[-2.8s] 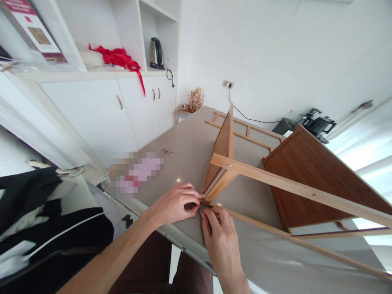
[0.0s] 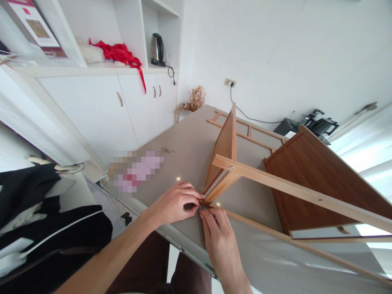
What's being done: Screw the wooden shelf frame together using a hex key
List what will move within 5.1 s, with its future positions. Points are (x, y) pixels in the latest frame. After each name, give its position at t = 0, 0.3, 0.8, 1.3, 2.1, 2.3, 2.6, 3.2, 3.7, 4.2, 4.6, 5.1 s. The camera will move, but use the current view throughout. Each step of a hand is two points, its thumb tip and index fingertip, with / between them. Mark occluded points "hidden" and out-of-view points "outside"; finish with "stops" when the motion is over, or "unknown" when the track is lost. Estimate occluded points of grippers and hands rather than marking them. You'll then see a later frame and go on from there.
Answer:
left hand: (198, 205)/(199, 210) (196, 205)/(198, 209) (196, 205)/(198, 209) (197, 204)/(199, 208) (196, 201)/(198, 205) (197, 202)/(200, 205) (197, 201)/(199, 205) (196, 202)/(200, 207) (196, 202)/(202, 207) (197, 204)/(202, 208) (196, 201)/(201, 200) (198, 204)/(203, 203)

